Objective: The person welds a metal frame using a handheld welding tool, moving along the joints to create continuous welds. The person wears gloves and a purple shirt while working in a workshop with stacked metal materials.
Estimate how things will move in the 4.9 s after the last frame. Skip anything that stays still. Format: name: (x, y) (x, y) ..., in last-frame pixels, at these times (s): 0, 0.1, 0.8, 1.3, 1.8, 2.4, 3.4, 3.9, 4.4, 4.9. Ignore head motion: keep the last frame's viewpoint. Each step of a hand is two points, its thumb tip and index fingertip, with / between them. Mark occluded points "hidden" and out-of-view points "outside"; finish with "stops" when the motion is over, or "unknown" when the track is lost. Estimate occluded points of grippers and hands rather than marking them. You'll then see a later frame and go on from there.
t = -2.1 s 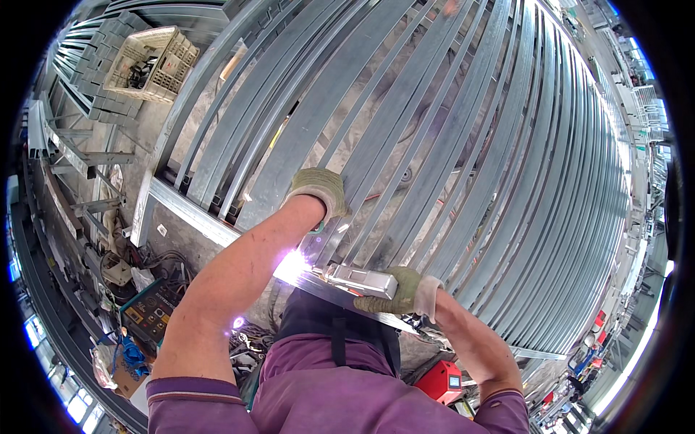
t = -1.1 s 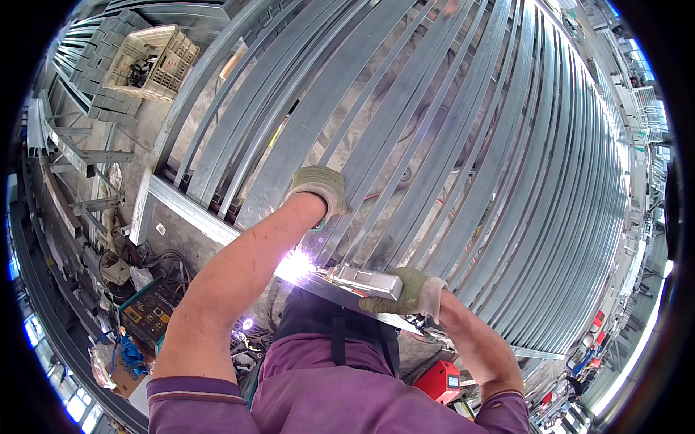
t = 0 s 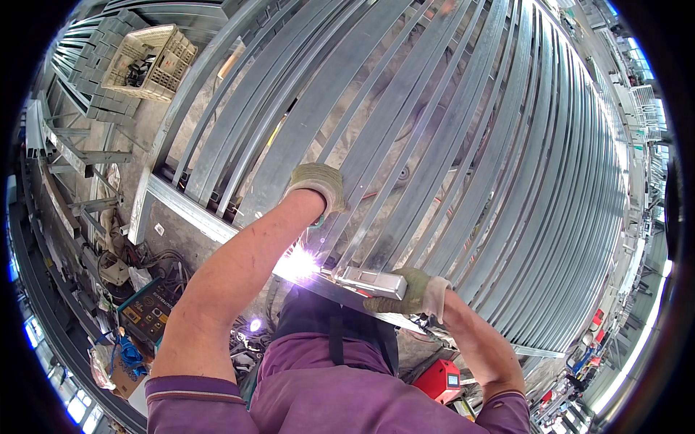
silver handheld welding gun: (372, 282) (373, 282) (376, 284) (378, 284) (381, 285) (383, 285) (387, 287) (403, 298) (373, 278) (349, 264)
left hand: (346, 208)/(326, 193) (345, 209)/(327, 192) (345, 208)/(325, 193) (345, 209)/(324, 193) (346, 208)/(325, 192) (346, 210)/(324, 193) (345, 210)/(323, 193) (347, 209)/(326, 194) (316, 185)/(298, 183) (314, 190)/(304, 184)
right hand: (368, 311)/(372, 289) (369, 312)/(374, 290) (372, 313)/(377, 291) (373, 315)/(381, 293) (376, 315)/(382, 294) (380, 314)/(384, 293) (384, 315)/(383, 294) (395, 318)/(401, 306) (364, 306)/(367, 282) (341, 292)/(342, 275)

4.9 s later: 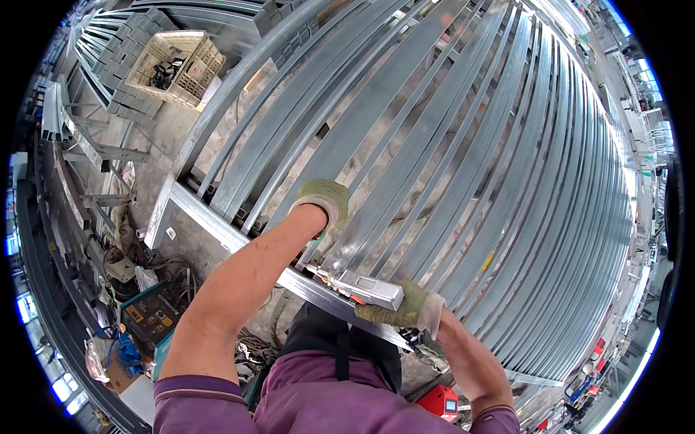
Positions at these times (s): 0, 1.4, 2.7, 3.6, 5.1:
silver handheld welding gun: (369, 290) (361, 292) (365, 294) (397, 310) (363, 319)
right hand: (361, 316)/(361, 299) (356, 317)/(362, 302) (359, 320)/(366, 302) (384, 333)/(384, 313) (356, 336)/(360, 322)

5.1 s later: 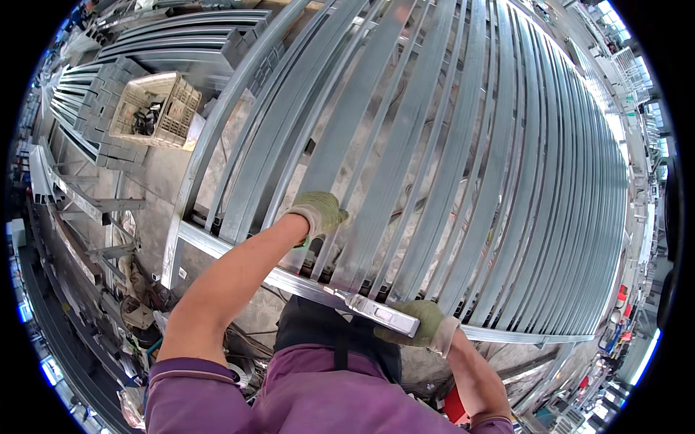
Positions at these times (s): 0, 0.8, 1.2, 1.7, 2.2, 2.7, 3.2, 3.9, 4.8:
silver handheld welding gun: (382, 315) (351, 292) (337, 277) (335, 275) (336, 276) (337, 277) (338, 277) stops
left hand: (342, 215)/(326, 214) (315, 213)/(299, 207) stops
right hand: (379, 331)/(380, 318) (347, 320)/(353, 300) (333, 301)/(338, 287) (331, 300)/(337, 286) (329, 302)/(341, 288) (331, 300)/(340, 287) (333, 301)/(341, 286) stops

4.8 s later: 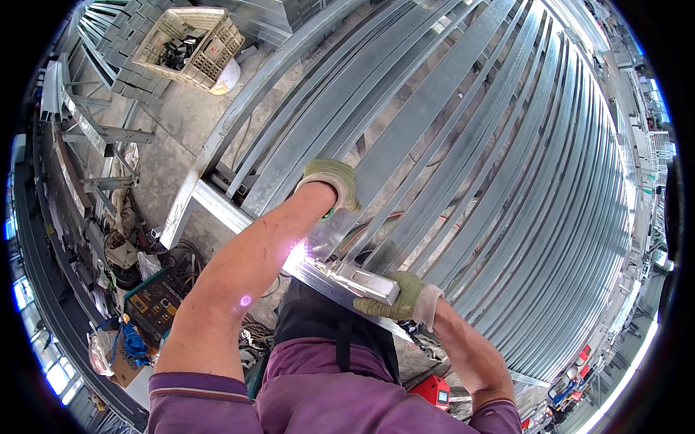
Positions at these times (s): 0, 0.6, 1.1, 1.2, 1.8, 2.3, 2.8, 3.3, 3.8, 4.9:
silver handheld welding gun: (366, 283) (368, 284) (370, 285) (370, 285) (372, 286) (375, 287) (375, 289) (375, 290) (378, 291) (382, 293)
right hand: (360, 308)/(365, 289) (362, 309)/(368, 290) (364, 311)/(373, 293) (364, 311)/(373, 292) (366, 313)/(374, 295) (368, 315)/(376, 295) (368, 316)/(376, 296) (368, 317)/(378, 296) (369, 319)/(379, 298) (375, 319)/(385, 299)

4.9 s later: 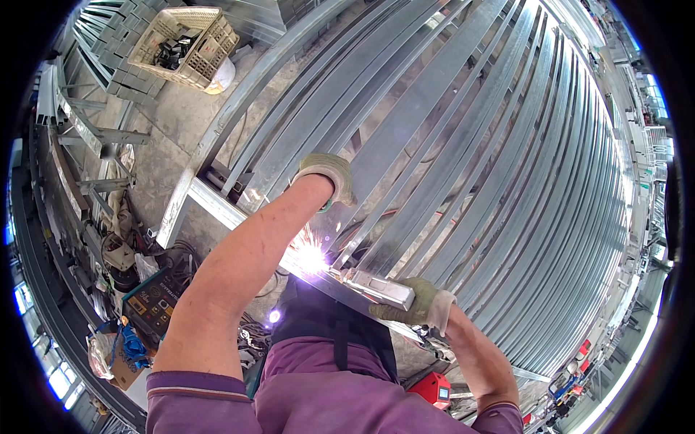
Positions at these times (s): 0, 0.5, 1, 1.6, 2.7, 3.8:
silver handheld welding gun: (381, 289) (382, 290) (383, 292) (371, 287) (362, 280) (364, 277)
right hand: (374, 315)/(384, 295) (376, 316)/(385, 295) (376, 318)/(383, 300) (361, 313)/(368, 293) (353, 303)/(355, 284) (355, 302)/(359, 285)

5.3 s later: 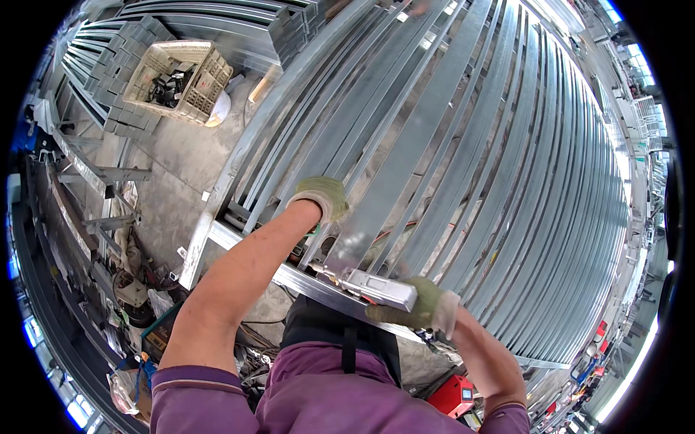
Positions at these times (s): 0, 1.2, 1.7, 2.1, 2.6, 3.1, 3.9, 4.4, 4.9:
silver handheld welding gun: (380, 290) (365, 286) (366, 287) (368, 288) (370, 289) (396, 297) (397, 295) (374, 294) (365, 294)
left hand: (343, 206)/(329, 204) (344, 207)/(333, 203) (341, 206)/(335, 202) (341, 206)/(334, 203) (344, 208)/(332, 204) (345, 204)/(329, 205) (312, 198)/(291, 187) (311, 198)/(285, 192) (310, 197)/(285, 191)
right hand: (373, 317)/(377, 297) (360, 312)/(368, 297) (360, 313)/(370, 300) (362, 314)/(372, 299) (367, 315)/(373, 298) (385, 319)/(391, 306) (386, 320)/(390, 302) (367, 318)/(371, 300) (359, 316)/(361, 300)

